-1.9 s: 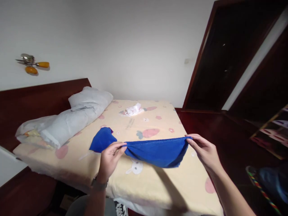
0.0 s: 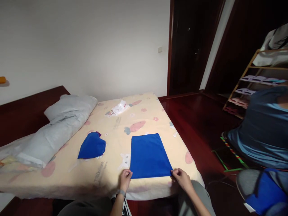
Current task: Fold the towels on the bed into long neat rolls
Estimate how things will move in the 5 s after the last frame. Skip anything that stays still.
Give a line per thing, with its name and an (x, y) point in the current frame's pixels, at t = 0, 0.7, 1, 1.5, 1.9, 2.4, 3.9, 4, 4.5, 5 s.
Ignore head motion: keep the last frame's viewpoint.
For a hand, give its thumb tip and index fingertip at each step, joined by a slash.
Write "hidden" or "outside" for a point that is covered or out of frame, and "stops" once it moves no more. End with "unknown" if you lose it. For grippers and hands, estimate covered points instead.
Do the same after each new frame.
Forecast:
left hand: (134, 170)/(131, 173) (131, 172)/(132, 172) (130, 168)/(131, 169) (132, 170)/(131, 172) (132, 171)/(133, 171) (151, 179)/(151, 168) (146, 175)/(146, 164) (146, 176)/(145, 165) (133, 178)/(132, 166) (147, 172)/(147, 161)
right hand: (171, 169)/(175, 176) (170, 169)/(169, 167) (170, 165)/(169, 165) (171, 166)/(170, 166) (170, 166)/(170, 166) (155, 178)/(152, 168) (149, 175)/(147, 164) (148, 177)/(147, 165) (164, 174)/(162, 162) (157, 171)/(156, 159)

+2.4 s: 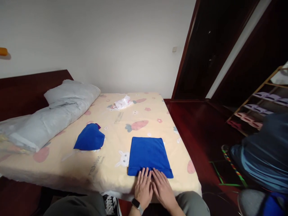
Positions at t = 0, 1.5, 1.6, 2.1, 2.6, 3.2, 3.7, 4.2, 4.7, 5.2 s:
blue towel: (149, 157) (149, 156) (149, 157) (148, 157) (150, 157) (148, 155) (149, 158) (149, 158) (150, 163) (149, 160)
left hand: (150, 183)/(151, 171) (144, 177)/(146, 165) (144, 178)/(144, 167) (130, 178)/(130, 166) (146, 175)/(148, 164) (137, 177)/(136, 165) (125, 170)/(127, 175) (130, 166)/(128, 170) unknown
right hand: (154, 182)/(152, 171) (147, 178)/(147, 167) (146, 180)/(147, 167) (163, 180)/(163, 167) (158, 176)/(158, 163) (162, 175)/(166, 165) (176, 173)/(175, 171) unknown

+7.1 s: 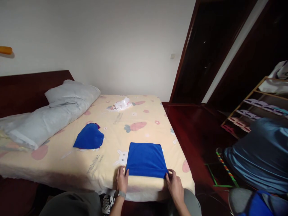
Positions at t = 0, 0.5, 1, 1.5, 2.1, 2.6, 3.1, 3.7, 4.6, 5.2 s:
left hand: (126, 169)/(126, 167) (146, 184)/(148, 171) (139, 178)/(137, 167) (129, 175)/(131, 164) (126, 176)/(131, 165) (130, 167)/(129, 161) (128, 165)/(127, 162) (129, 164)/(129, 166) (127, 167)/(127, 164) (149, 180)/(151, 168)
right hand: (167, 173)/(168, 171) (150, 182)/(147, 170) (155, 179)/(153, 168) (163, 175)/(161, 164) (166, 177)/(162, 168) (166, 167)/(165, 165) (166, 167)/(165, 165) (168, 168)/(166, 166) (169, 172)/(168, 171) (151, 179)/(149, 168)

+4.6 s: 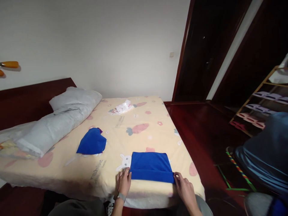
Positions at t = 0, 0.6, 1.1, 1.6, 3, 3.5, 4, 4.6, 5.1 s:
left hand: (130, 172)/(130, 169) (153, 185)/(154, 172) (140, 180)/(138, 168) (130, 180)/(133, 168) (131, 171)/(131, 167) (128, 168)/(127, 166) (130, 170)/(130, 165) (146, 179)/(149, 167) (129, 179)/(132, 164)
right hand: (175, 176)/(174, 175) (156, 185)/(153, 173) (163, 183)/(162, 170) (174, 177)/(172, 169) (171, 176)/(170, 176) (174, 175)/(173, 173) (173, 175)/(172, 169) (154, 183)/(151, 170) (174, 182)/(168, 167)

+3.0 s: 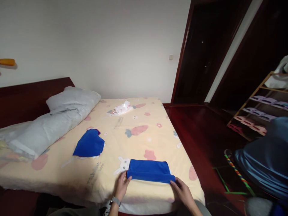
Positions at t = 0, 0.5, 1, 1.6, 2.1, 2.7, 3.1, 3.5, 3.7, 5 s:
blue towel: (150, 171) (152, 174) (150, 175) (150, 174) (149, 173) (151, 169) (149, 164) stops
left hand: (130, 175)/(129, 171) (126, 171)/(125, 169) (129, 173)/(129, 168) (145, 183)/(148, 171) (127, 183)/(131, 167) (130, 170)/(131, 165) (132, 161)/(130, 167) (131, 158)/(133, 163) (128, 158)/(130, 161) (145, 167)/(146, 158)
right hand: (171, 180)/(170, 180) (174, 179)/(173, 177) (173, 179)/(171, 173) (153, 188)/(151, 174) (173, 186)/(168, 171) (171, 175)/(169, 169) (169, 165)/(168, 166) (167, 162)/(168, 168) unknown

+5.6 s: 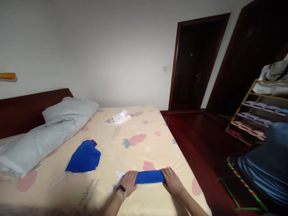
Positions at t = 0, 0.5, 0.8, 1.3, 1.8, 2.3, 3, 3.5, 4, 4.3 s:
blue towel: (149, 177) (150, 181) (153, 183) (153, 176) (152, 173) (151, 177) (149, 175) (149, 176) (151, 176) (152, 173)
left hand: (136, 185)/(138, 172) (134, 182)/(138, 179) (135, 186)/(138, 182) (135, 175)/(139, 173) (130, 174)/(134, 173) (129, 177)/(134, 174) (129, 176)/(135, 165) (130, 178)/(135, 168) (135, 184)/(142, 170) (133, 171)/(141, 164)
right hand: (163, 181)/(159, 170) (163, 180)/(160, 176) (172, 184)/(167, 182) (173, 173)/(169, 173) (175, 174)/(171, 175) (174, 176)/(168, 174) (169, 178)/(161, 168) (170, 177)/(163, 168) (169, 177)/(164, 170) (170, 173)/(164, 167)

